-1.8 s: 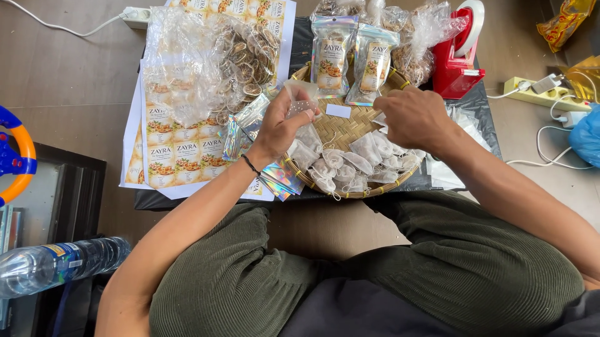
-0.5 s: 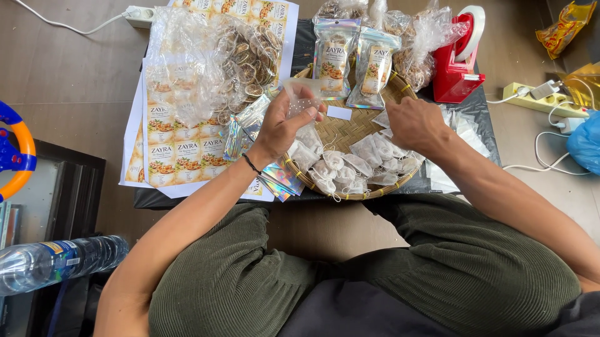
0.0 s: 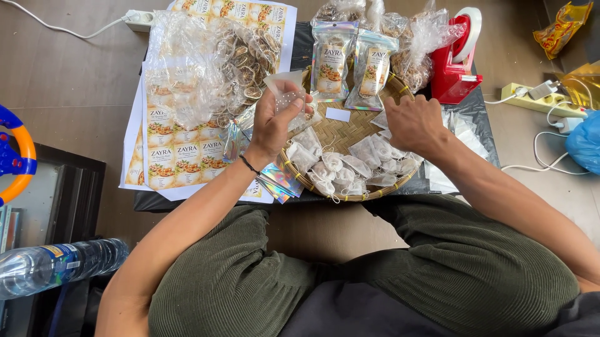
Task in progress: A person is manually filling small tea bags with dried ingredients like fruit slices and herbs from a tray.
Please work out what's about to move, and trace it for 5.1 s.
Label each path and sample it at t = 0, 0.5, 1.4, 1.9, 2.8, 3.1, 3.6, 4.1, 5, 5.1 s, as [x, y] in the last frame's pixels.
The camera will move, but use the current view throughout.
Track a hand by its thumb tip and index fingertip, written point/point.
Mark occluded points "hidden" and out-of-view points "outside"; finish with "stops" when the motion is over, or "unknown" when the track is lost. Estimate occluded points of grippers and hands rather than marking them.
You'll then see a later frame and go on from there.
small translucent plastic pouch: [289, 94] [296, 98] [307, 105] [310, 107] [314, 110] [313, 107] [319, 112] [321, 116] stops
white filled tea bag: [381, 121] [381, 118] [360, 113] [347, 121] [341, 127] [340, 126] [340, 123] [351, 101] [327, 121] [325, 119]
left hand: [299, 101]/[297, 92] [305, 107]/[302, 95] [315, 118]/[317, 104] [317, 115]/[321, 102] [325, 125]/[323, 103] [326, 122]/[321, 103] [331, 132]/[325, 108] [335, 132]/[332, 110] [338, 136]/[337, 115] [338, 135]/[337, 113]
right hand: [400, 136]/[395, 118] [402, 119]/[389, 106] [360, 120]/[354, 104] [351, 128]/[344, 110] [348, 136]/[343, 119] [347, 133]/[336, 98] [347, 129]/[338, 115] [350, 107]/[354, 90] [337, 124]/[337, 108] [338, 122]/[334, 100]

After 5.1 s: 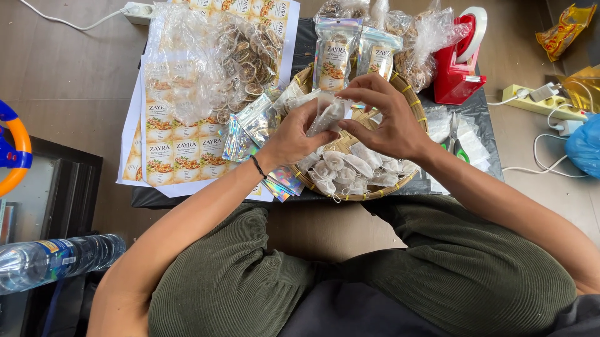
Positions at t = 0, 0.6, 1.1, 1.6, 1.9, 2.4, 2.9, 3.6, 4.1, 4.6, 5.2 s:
small translucent plastic pouch: [326, 113] [325, 113] [324, 117] [327, 106] [329, 110] [336, 103] [339, 103] [340, 101] [341, 102] [341, 98] [345, 95]
white filled tea bag: [328, 118] [325, 120] [326, 124] [327, 113] [330, 117] [337, 111] [339, 112] [340, 110] [341, 110] [342, 107] [345, 104]
dried citrus slice: hidden hidden hidden hidden hidden hidden hidden hidden hidden [173, 31] [318, 75]
left hand: [340, 134]/[340, 112] [337, 132]/[337, 112] [340, 132]/[341, 113] [335, 117]/[341, 96] [337, 126]/[344, 98] [135, 15]/[142, 15] [219, 96]/[229, 96] [224, 107]/[220, 103] [218, 97]/[218, 99] [171, 36]/[161, 37] [317, 78]/[315, 73]
right hand: [341, 121]/[337, 98] [342, 124]/[334, 102] [342, 138]/[324, 116] [340, 128]/[341, 78] [335, 134]/[335, 88] [343, 124]/[337, 105] [344, 127]/[341, 105] [346, 124]/[343, 105] [345, 125]/[343, 105] [347, 123]/[344, 105] [350, 122]/[349, 97]

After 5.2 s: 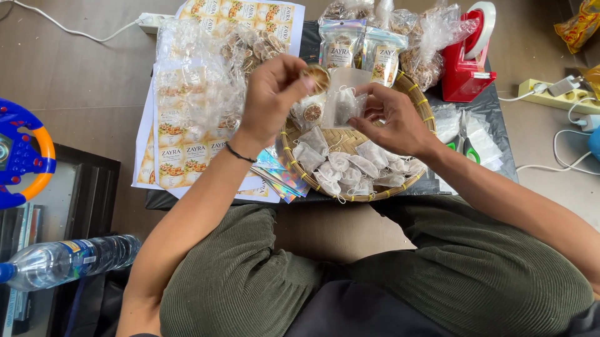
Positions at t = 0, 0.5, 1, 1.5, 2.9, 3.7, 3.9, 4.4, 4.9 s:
small translucent plastic pouch: [345, 96] [341, 95] [336, 99] [336, 103] [336, 121] stops
white filled tea bag: [345, 105] [341, 102] [336, 105] hidden [334, 127] stops
dried citrus slice: [316, 78] [339, 119] [338, 115] [347, 111] [352, 108] [351, 114] stops
left hand: [315, 80]/[313, 76] [341, 119]/[338, 114] [338, 116]/[335, 111] [337, 126]/[337, 117] [339, 143]/[332, 90] [341, 142]/[338, 92] stops
right hand: [350, 122]/[349, 98] [351, 127]/[347, 87] [354, 120]/[354, 105] [361, 113]/[355, 107] [363, 108]/[355, 91] [356, 114]/[346, 98] [355, 114]/[346, 97] [364, 118]/[346, 100] [363, 118]/[345, 98]

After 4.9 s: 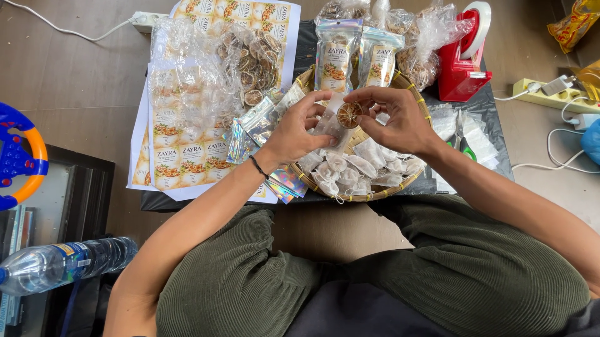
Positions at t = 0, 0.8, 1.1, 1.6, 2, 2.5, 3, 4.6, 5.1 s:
small translucent plastic pouch: [332, 120] [333, 120] [332, 120] [332, 120] [332, 119] [332, 118] [334, 119] [343, 107] [348, 100]
white filled tea bag: [330, 126] [331, 126] [331, 126] [330, 126] [330, 126] [330, 125] [328, 126] [340, 110] [345, 104]
left hand: [340, 141]/[334, 93] [340, 142]/[335, 93] [340, 141]/[336, 93] [339, 143]/[336, 94] [339, 142]/[335, 94] [339, 137]/[333, 94] [339, 145]/[338, 94] [348, 132]/[338, 89] unknown
right hand: [361, 118]/[343, 98] [359, 117]/[344, 99] [359, 117]/[344, 99] [356, 116]/[342, 97] [355, 113]/[344, 97] [355, 111]/[343, 96] [349, 116]/[346, 102] [346, 120]/[341, 119] [349, 112]/[346, 106]

